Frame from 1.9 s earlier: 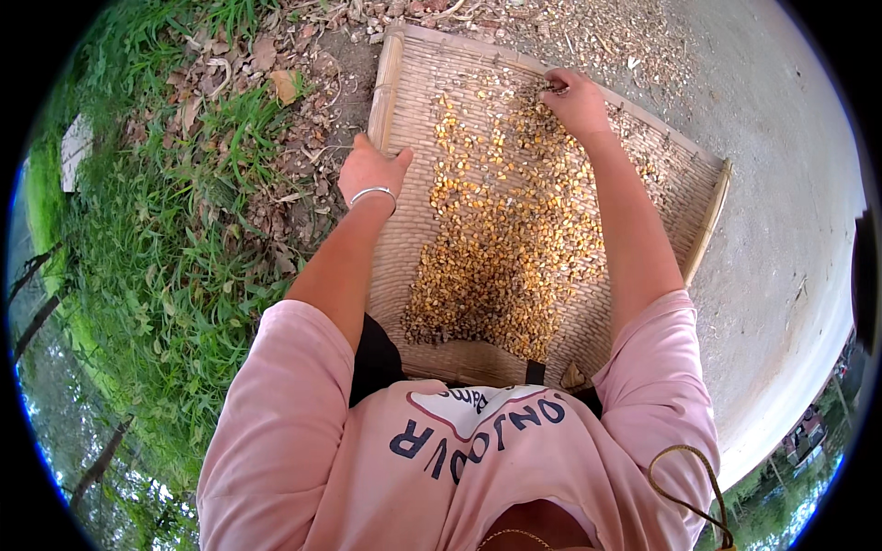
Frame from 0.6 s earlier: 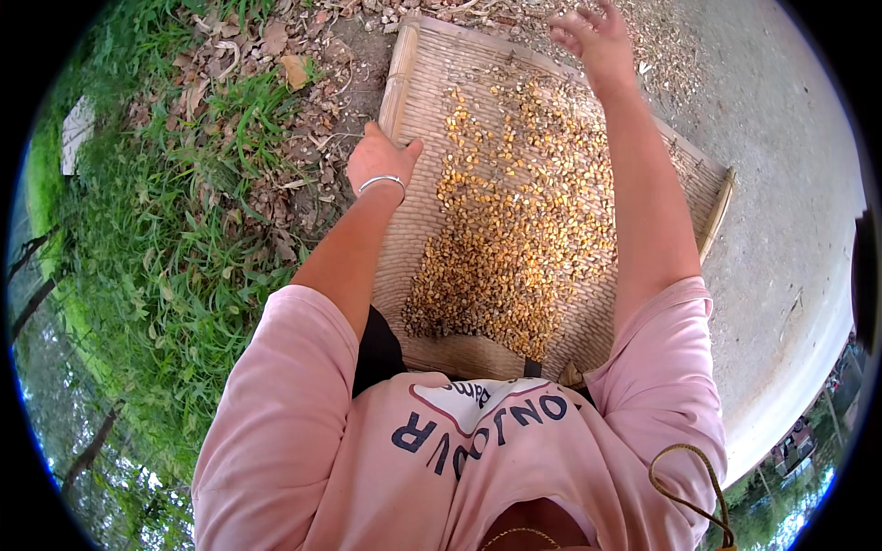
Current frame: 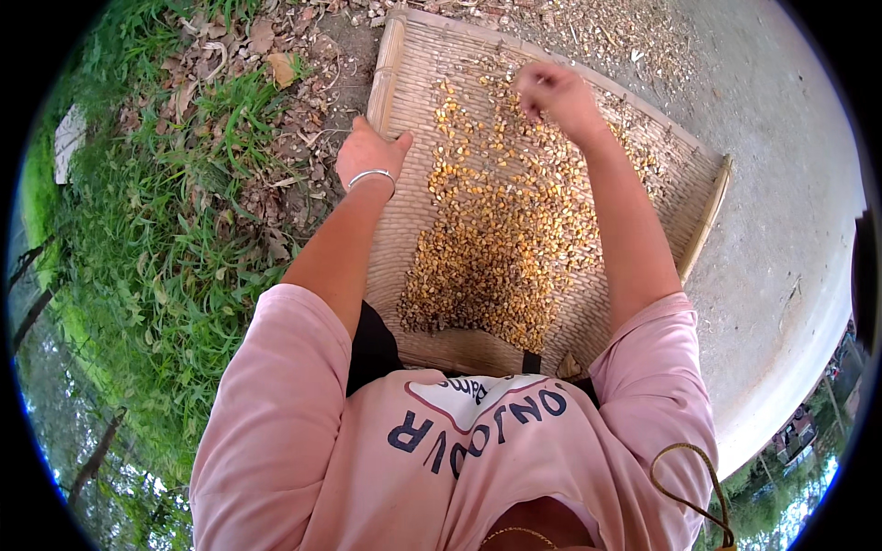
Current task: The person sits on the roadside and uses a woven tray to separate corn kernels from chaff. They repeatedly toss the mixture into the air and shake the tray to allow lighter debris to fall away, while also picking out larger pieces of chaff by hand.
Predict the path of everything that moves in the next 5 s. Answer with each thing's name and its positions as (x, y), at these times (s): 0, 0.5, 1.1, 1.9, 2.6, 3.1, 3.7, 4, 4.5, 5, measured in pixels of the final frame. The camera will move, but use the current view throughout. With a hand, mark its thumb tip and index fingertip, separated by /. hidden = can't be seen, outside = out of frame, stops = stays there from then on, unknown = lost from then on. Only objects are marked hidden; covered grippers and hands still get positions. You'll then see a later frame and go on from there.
right hand: (528, 94)/(523, 87) (548, 126)/(548, 113) (539, 111)/(535, 106) (475, 164)/(472, 153) (443, 184)/(444, 178) (674, 125)/(671, 118) (640, 180)/(643, 172) (639, 182)/(642, 179) (647, 162)/(650, 153) (629, 125)/(627, 118)

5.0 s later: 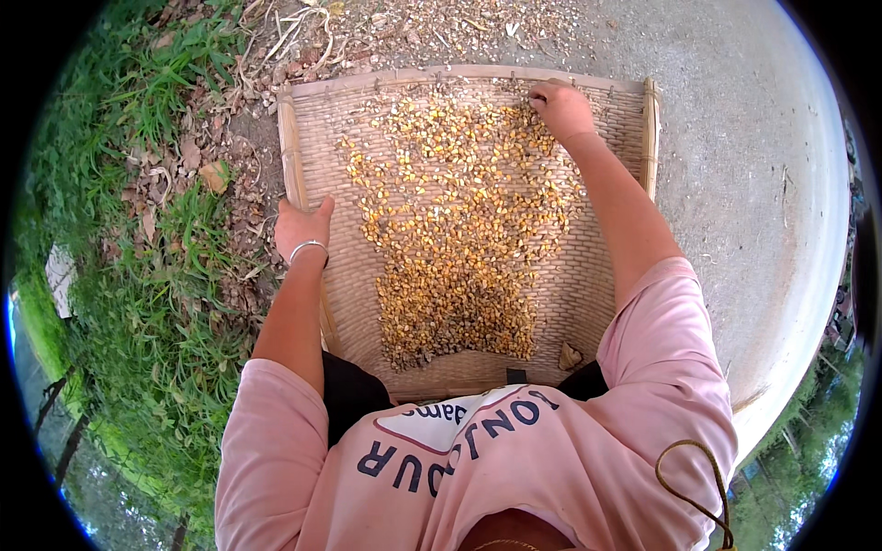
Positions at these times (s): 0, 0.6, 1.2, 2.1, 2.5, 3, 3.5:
right hand: (534, 99)/(530, 93) (568, 57)/(565, 49) (544, 92)/(540, 89) (519, 107)/(513, 101) (517, 106)/(511, 105) (452, 96)/(457, 90) (462, 96)/(462, 90)

